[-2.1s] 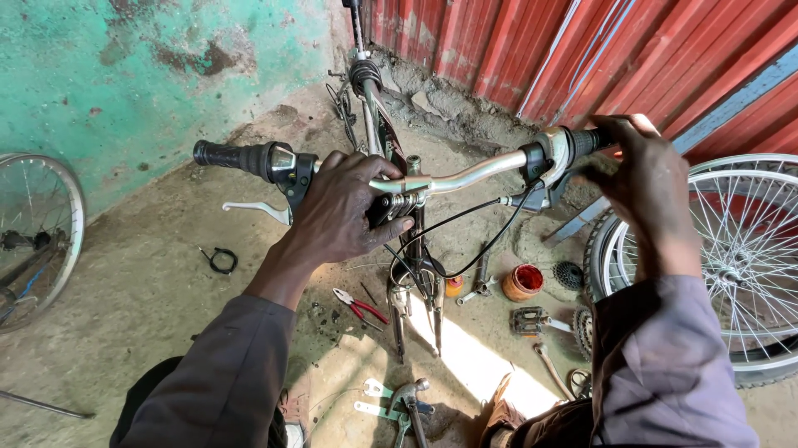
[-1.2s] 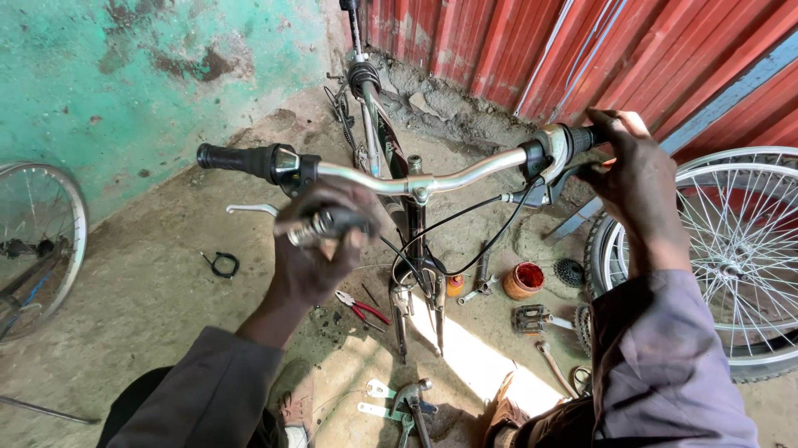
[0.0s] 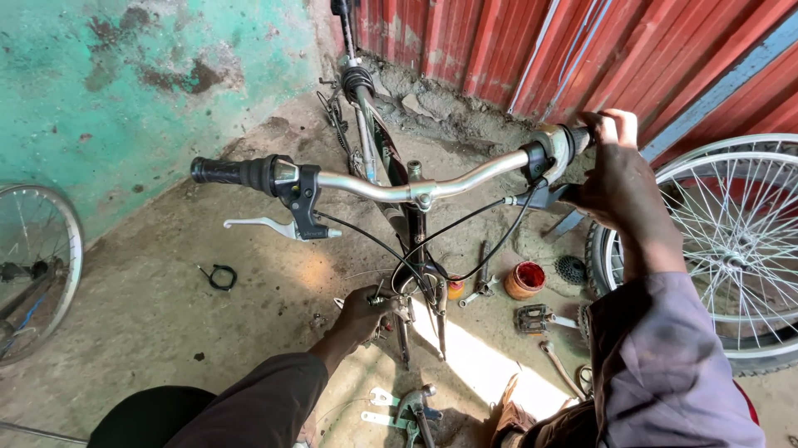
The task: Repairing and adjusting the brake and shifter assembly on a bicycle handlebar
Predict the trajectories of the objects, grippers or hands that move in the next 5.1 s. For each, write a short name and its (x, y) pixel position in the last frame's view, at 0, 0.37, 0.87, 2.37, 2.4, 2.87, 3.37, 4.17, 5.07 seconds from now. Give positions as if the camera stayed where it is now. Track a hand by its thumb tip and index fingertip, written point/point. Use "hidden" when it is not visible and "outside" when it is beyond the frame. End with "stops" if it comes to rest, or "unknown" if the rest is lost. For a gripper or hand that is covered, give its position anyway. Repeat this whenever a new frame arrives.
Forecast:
black bicycle frame with silver handlebar: (421, 193) (409, 199) (408, 198) (407, 198) (406, 198) (405, 196) (396, 203) (408, 197) (411, 198)
folding hex key multi-tool: (378, 299) (379, 291) (381, 294) (387, 313) (389, 318) hidden hidden hidden hidden
left hand: (396, 307)/(396, 300) (395, 294)/(396, 298) (399, 292)/(390, 301) (400, 317)/(386, 317) (400, 323)/(388, 329) (446, 325)/(434, 317) (439, 304)/(426, 289) (422, 298)/(433, 291) (444, 303)/(434, 294)
right hand: (565, 201)/(582, 115) (558, 202)/(571, 119) (559, 205)/(567, 114) (557, 201)/(566, 113) (557, 200)/(566, 112) (556, 198)/(568, 111) (550, 201)/(558, 109) (570, 173)/(570, 118) (565, 209)/(584, 111)

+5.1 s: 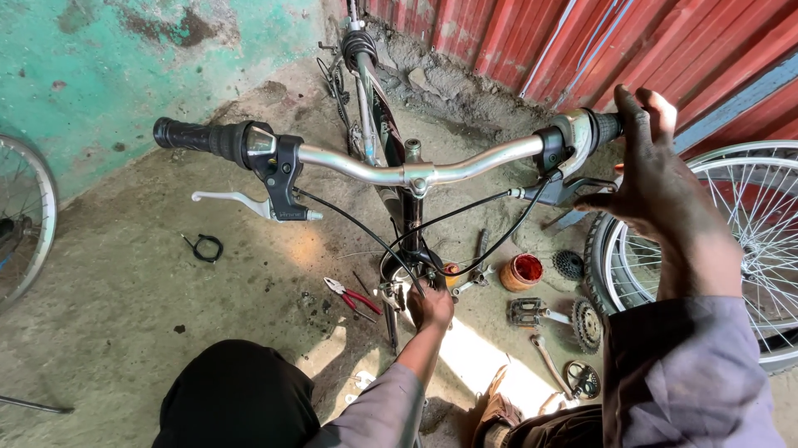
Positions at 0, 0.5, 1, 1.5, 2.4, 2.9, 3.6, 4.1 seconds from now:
left hand: (439, 290)/(430, 279) (400, 289)/(421, 275) (407, 286)/(427, 274) (406, 289)/(424, 282) (412, 310)/(415, 307) (346, 276)/(334, 252) (391, 287)/(384, 281) (391, 282)/(390, 288)
right hand: (583, 202)/(619, 94) (575, 214)/(614, 89) (586, 190)/(607, 104) (585, 194)/(607, 110) (578, 193)/(596, 98) (585, 203)/(614, 91) (594, 207)/(611, 99) (588, 210)/(608, 101)

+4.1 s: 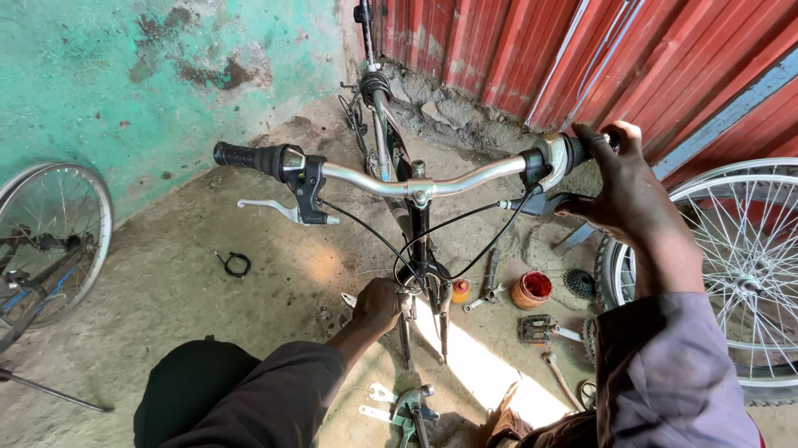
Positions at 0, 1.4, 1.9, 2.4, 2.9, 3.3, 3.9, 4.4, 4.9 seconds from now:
black bicycle frame with silver handlebar: (420, 190) (415, 194) (418, 183) (425, 181) (428, 187) (426, 183) (428, 174) stops
folding hex key multi-tool: hidden (333, 289) (297, 242) (298, 230) (301, 231) (306, 225) (313, 230) (311, 238) (312, 241)
left hand: (399, 290)/(398, 296) (366, 262)/(369, 256) (271, 175)/(305, 191) (259, 161)/(305, 183) (270, 160)/(305, 183) (266, 155)/(304, 177) (266, 162)/(311, 182) (262, 168)/(311, 190) (264, 168)/(315, 188)
right hand: (567, 216)/(576, 123) (569, 193)/(569, 130) (578, 169)/(577, 126) (573, 176)/(573, 128) (572, 186)/(581, 138) (571, 224)/(619, 136) (544, 256)/(550, 238) (513, 242)/(511, 236) (477, 300)/(480, 284)

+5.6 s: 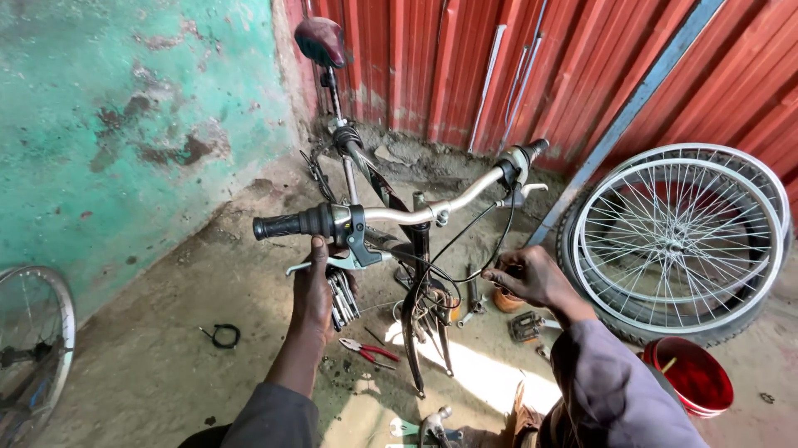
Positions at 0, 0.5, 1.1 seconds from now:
left hand: (316, 239)/(343, 249) (338, 246)/(348, 269) (342, 247)/(347, 272)
right hand: (490, 275)/(503, 283) (486, 304)/(498, 287) (463, 306)/(456, 292)

